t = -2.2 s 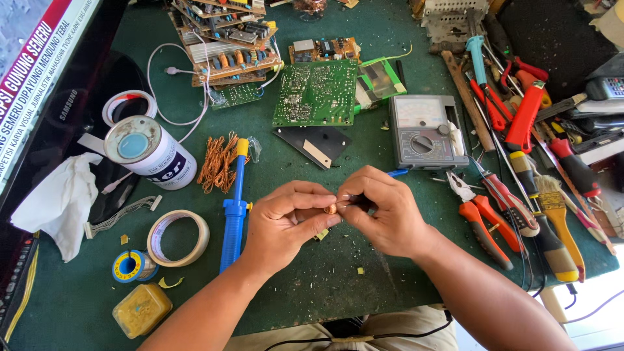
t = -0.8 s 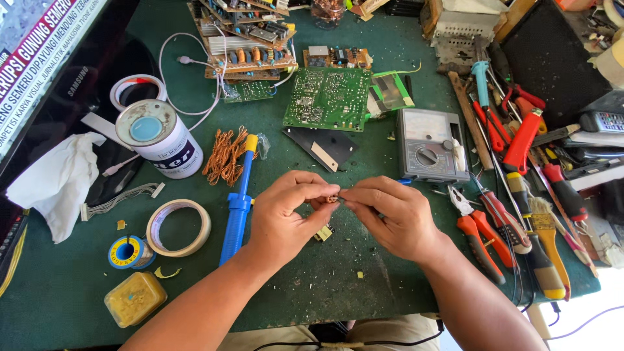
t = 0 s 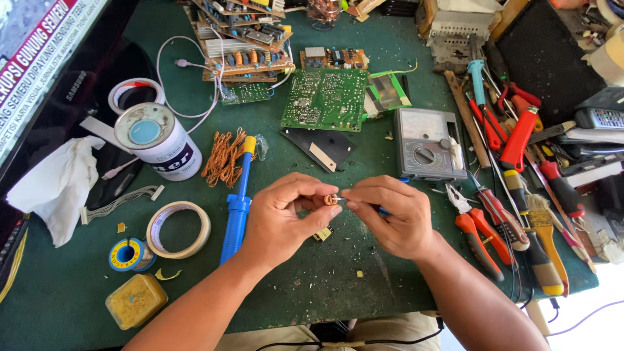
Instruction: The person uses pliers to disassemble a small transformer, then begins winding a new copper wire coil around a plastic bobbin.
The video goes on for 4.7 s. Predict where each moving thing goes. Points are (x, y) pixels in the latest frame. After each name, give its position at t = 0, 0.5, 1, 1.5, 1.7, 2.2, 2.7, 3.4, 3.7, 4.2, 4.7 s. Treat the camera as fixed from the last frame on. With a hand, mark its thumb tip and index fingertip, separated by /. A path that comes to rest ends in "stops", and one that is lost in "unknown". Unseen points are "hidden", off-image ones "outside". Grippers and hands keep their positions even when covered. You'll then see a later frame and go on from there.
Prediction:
small bobbin with copper wire coil: (331, 200) (330, 202) (329, 202) (324, 197) (322, 192) (330, 200) (328, 201) (335, 209) (344, 212) (339, 205) (325, 196)
black tweezers: (357, 202) (352, 202) (350, 202) (365, 190) (384, 182) (371, 197) (357, 203) (371, 212) (372, 212) (368, 205) (358, 196)
left hand: (336, 212)/(334, 191) (337, 216)/(332, 194) (334, 212)/(328, 192) (325, 205)/(325, 188) (326, 200)/(323, 184) (336, 207)/(332, 189) (333, 206)/(333, 189) (337, 209)/(345, 198) (346, 221)/(344, 204) (339, 218)/(338, 198) (333, 203)/(328, 186)
right hand: (347, 199)/(345, 197) (350, 204)/(350, 200) (350, 202)/(350, 198) (384, 187)/(365, 193) (386, 179)/(392, 183) (360, 197)/(350, 199) (351, 204)/(346, 201) (346, 210)/(348, 204) (356, 208)/(353, 212) (347, 202)/(348, 202) (353, 198)/(351, 192)

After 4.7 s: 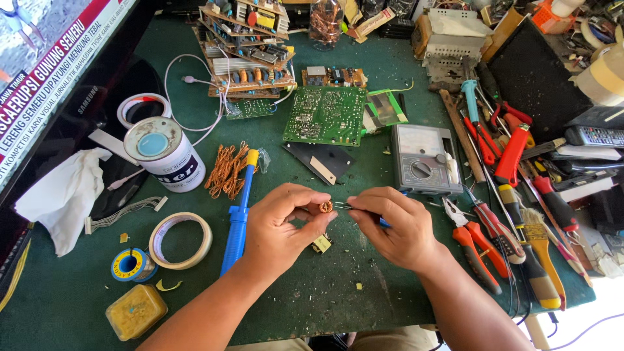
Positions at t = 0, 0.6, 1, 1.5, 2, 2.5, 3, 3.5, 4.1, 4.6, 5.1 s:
black tweezers: (357, 207) (358, 209) (359, 208) (352, 205) (364, 206) (377, 210) (371, 218) (387, 211) (365, 212) stops
right hand: (352, 209)/(350, 203) (351, 207)/(347, 206) (355, 206)/(350, 205) (348, 206)/(345, 201) (345, 212)/(354, 188) (356, 207)/(356, 209) (345, 216)/(347, 208) (370, 206)/(371, 205) (351, 212)/(353, 204) (352, 211)/(353, 210) (353, 212)/(355, 211)

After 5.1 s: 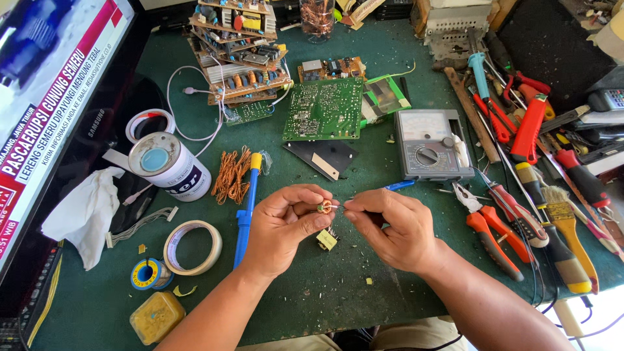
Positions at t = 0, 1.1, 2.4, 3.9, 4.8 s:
small bobbin with copper wire coil: (326, 207) (327, 208) (309, 189) (329, 209) (330, 209)
black tweezers: (361, 210) (357, 211) (367, 177) (361, 211) (365, 203)
left hand: (329, 221)/(320, 202) (332, 224)/(319, 188) (315, 200)/(300, 171) (335, 219)/(328, 198) (332, 221)/(324, 191)
right hand: (349, 209)/(350, 207) (346, 209)/(347, 211) (363, 183)/(361, 183) (346, 209)/(344, 207) (348, 212)/(350, 211)

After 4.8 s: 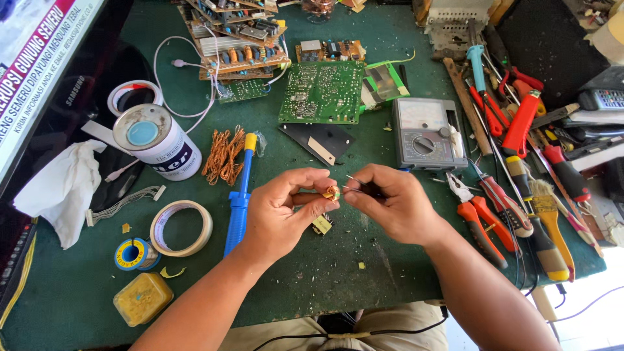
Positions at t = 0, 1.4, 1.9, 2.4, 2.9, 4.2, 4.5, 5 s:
small bobbin with copper wire coil: (331, 193) (325, 190) (330, 191) (317, 186) (328, 178) (330, 207) (322, 194) (322, 207)
black tweezers: (367, 188) (366, 197) (365, 198) (352, 189) (363, 178) (355, 195) (370, 175) (353, 196)
left hand: (333, 204)/(326, 174) (318, 193)/(320, 187) (329, 196)/(323, 184) (320, 183)/(320, 167) (335, 185)/(330, 165) (328, 223)/(328, 179) (324, 208)/(325, 177) (325, 217)/(322, 174)
right hand: (348, 197)/(351, 195) (344, 191)/(351, 191) (359, 199)/(348, 202) (332, 190)/(335, 181) (349, 179)/(354, 185) (343, 202)/(346, 201) (350, 183)/(349, 168) (349, 199)/(331, 195)

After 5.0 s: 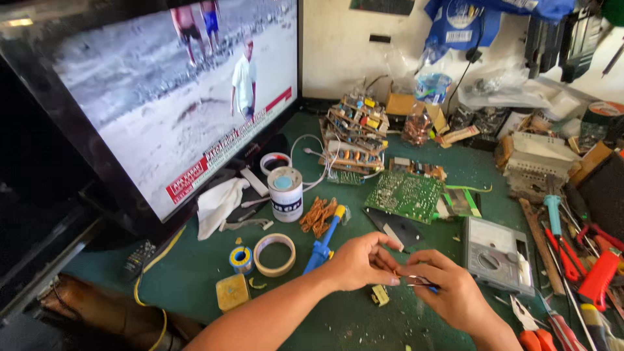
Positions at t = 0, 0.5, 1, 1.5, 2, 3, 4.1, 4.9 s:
small bobbin with copper wire coil: (395, 274) (398, 274) (397, 258) (395, 248) (404, 269) (394, 249) (406, 266) (406, 268)
black tweezers: (421, 281) (429, 281) (435, 276) (452, 263) (433, 272) (453, 248) (409, 293) (409, 293)
left hand: (396, 282)/(400, 249) (397, 288)/(401, 254) (400, 270)/(395, 243) (393, 254)/(398, 240) (402, 278)/(403, 262) (390, 255)/(391, 244) (405, 273)/(406, 260) (405, 281)/(407, 259)
right hand: (416, 283)/(401, 273) (414, 280)/(415, 275) (400, 282)/(422, 242) (419, 259)/(431, 240) (407, 266)/(410, 261) (442, 253)/(441, 239) (412, 271)/(411, 267) (409, 272)/(409, 269)

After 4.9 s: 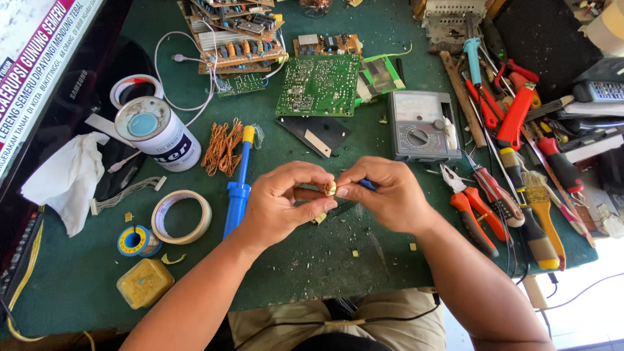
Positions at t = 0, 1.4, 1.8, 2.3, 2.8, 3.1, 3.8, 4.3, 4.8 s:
small bobbin with copper wire coil: (331, 188) (318, 207) (318, 211) (319, 211) (318, 209) (322, 210) (333, 224) (342, 238) (336, 233)
left hand: (332, 205)/(330, 178) (315, 214)/(312, 203) (318, 216)/(316, 206) (315, 216)/(315, 206) (315, 215)/(313, 204) (318, 216)/(317, 205) (334, 226)/(330, 220) (344, 241)/(337, 226) (339, 242)/(340, 220)
right hand: (335, 191)/(335, 188) (325, 206)/(326, 201) (326, 204)/(323, 203) (334, 204)/(332, 199) (330, 209)/(324, 201) (331, 209)/(326, 206) (364, 269)/(359, 263) (361, 230)/(354, 241) (382, 208)/(382, 201)

